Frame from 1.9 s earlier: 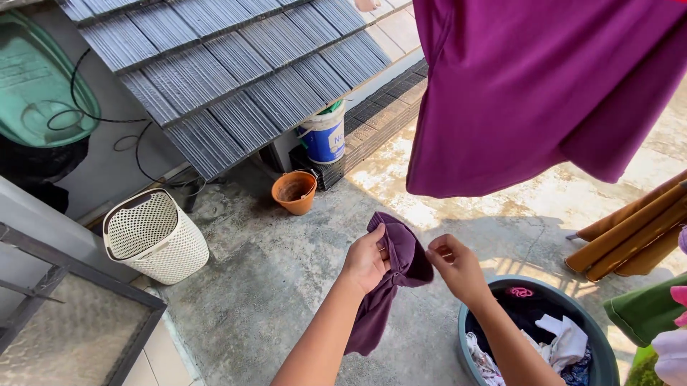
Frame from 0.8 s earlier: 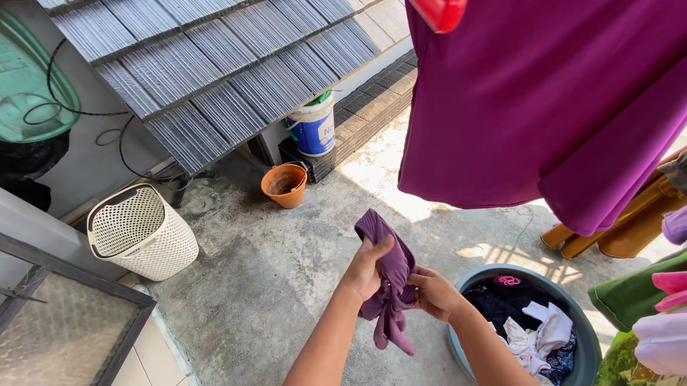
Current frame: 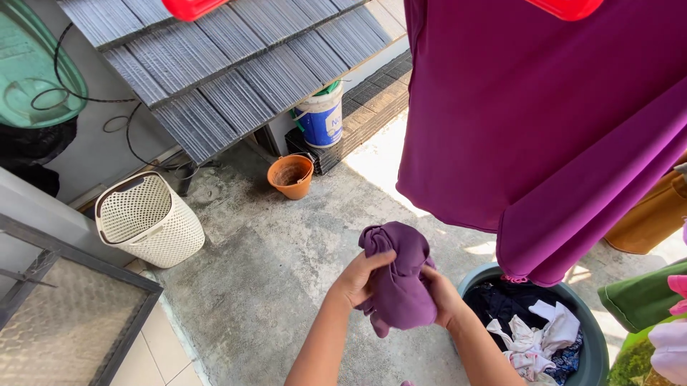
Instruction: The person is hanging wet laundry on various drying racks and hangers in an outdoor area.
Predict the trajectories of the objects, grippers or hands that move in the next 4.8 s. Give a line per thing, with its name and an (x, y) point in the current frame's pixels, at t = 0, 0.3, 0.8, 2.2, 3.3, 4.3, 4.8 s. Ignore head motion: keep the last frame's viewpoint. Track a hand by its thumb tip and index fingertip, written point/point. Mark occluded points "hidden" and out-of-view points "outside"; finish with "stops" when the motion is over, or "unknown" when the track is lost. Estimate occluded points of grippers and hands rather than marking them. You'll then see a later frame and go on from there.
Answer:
dusty purple headscarf: (398, 276) (382, 281) (338, 278) (243, 301) (159, 329) (176, 310) (161, 314)
left hand: (386, 248)/(399, 247) (354, 259)/(377, 263) (311, 248)/(335, 249) (201, 299)/(206, 282) (109, 311)/(137, 298) (158, 302)/(168, 289) (157, 307)/(174, 287)
right hand: (419, 265)/(399, 269) (409, 251)/(398, 257) (360, 268)/(351, 269) (237, 235)/(228, 247) (184, 284)/(185, 267) (206, 279)/(205, 279) (159, 263)/(160, 264)

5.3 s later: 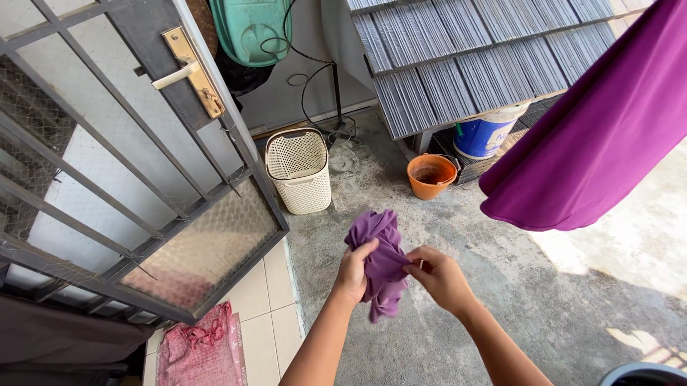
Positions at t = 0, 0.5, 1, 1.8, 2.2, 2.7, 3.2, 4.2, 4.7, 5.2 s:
dusty purple headscarf: (381, 261) (394, 261) (398, 260) (406, 275) (391, 246) (388, 259) (393, 267) (380, 286) (371, 210) (396, 259)
left hand: (376, 240)/(385, 238) (401, 247)/(400, 237) (385, 249)/(381, 240) (372, 261)/(376, 249) (350, 214)/(351, 210) (387, 288)/(391, 267) (356, 227)/(355, 220) (330, 236)/(320, 227) (361, 181)/(363, 168) (323, 198)/(324, 203)
right hand: (407, 272)/(406, 263) (416, 263)/(416, 249) (496, 255)/(495, 252) (487, 232)/(477, 236) (505, 273)/(508, 271) (395, 228)/(394, 219) (434, 258)/(428, 247) (414, 197)/(406, 197) (395, 195)/(387, 186) (423, 208)/(426, 197)

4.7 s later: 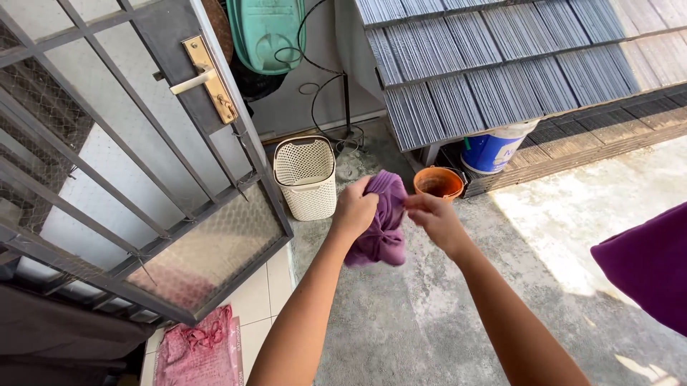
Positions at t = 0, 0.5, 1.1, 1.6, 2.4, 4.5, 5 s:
dusty purple headscarf: (382, 222) (404, 272) (381, 237) (422, 189) (507, 102) hidden hidden
left hand: (373, 193)/(375, 180) (333, 208)/(334, 213) (384, 268)/(353, 238) (348, 203)/(349, 200) outside unknown
right hand: (407, 208)/(398, 198) (433, 221)/(437, 211) (409, 171)/(400, 161) (494, 22)/outside outside outside outside

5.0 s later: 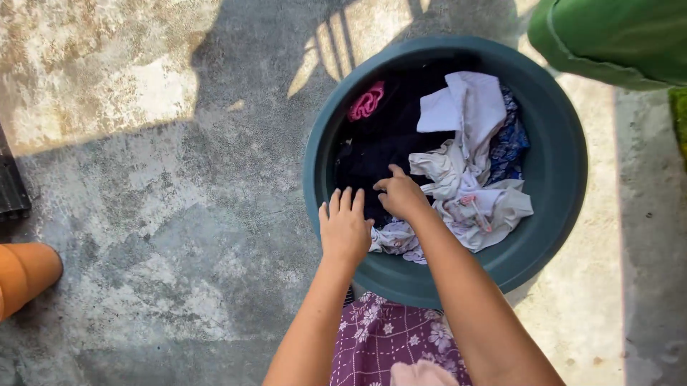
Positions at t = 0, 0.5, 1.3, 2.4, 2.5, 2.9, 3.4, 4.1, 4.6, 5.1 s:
black garment: (384, 145) (398, 162) (403, 281) (474, 343) (477, 333) (480, 300) (430, 335) (426, 309) (456, 343) (417, 337)
left hand: (371, 230)/(360, 195) (365, 252)/(354, 227) outside outside outside unknown
right hand: (383, 198)/(378, 187) (405, 218)/(416, 197) outside unknown

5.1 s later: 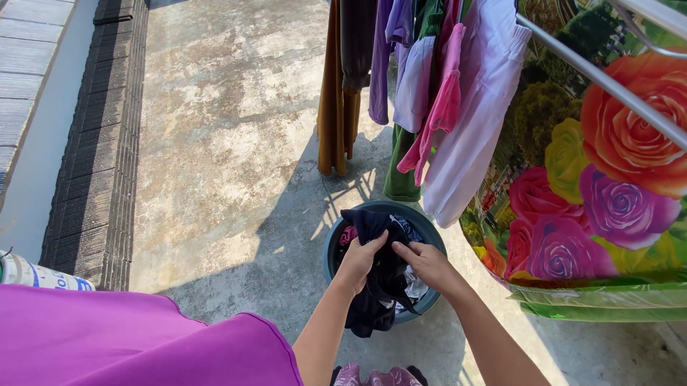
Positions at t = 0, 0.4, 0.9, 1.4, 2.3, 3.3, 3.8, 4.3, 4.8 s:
black garment: (377, 268) (380, 256) (396, 246) (393, 257) (372, 260) (420, 261) (386, 247) (406, 244) (382, 250)
left hand: (384, 231)/(390, 234) (388, 233)/(384, 235) (330, 244)/(331, 238) (403, 254)/(394, 231) (387, 250)/(379, 238) (372, 233)/(385, 230) (400, 244)/(391, 221) (315, 241)/(321, 238) (374, 241)/(374, 229)
right hand: (397, 245)/(398, 259) (404, 239)/(394, 237) (517, 189)/(524, 188) (409, 232)/(402, 227) (399, 247)/(392, 240) (474, 209)/(471, 210) (423, 241)/(418, 237) (499, 187)/(487, 183) (440, 233)/(430, 225)

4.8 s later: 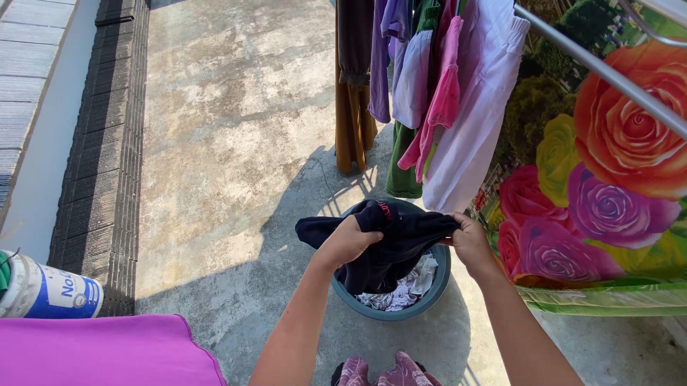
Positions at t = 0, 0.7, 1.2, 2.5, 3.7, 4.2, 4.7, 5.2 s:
black garment: (386, 244) (397, 251) (387, 269) (406, 280) (395, 265) (410, 286) (399, 271) (395, 264)
left hand: (379, 236)/(379, 223) (389, 209)/(388, 212) (370, 244)/(371, 247) (385, 243)/(394, 245) (374, 265)/(355, 234) (371, 254)/(390, 254) (370, 275)/(377, 273) (367, 252)/(383, 250)
right hand: (446, 228)/(435, 219) (447, 240)/(457, 214) (403, 243)/(399, 229) (422, 241)/(429, 219) (425, 227)/(422, 211) (439, 269)/(435, 243) (438, 248)/(418, 244) (421, 276)/(415, 273)

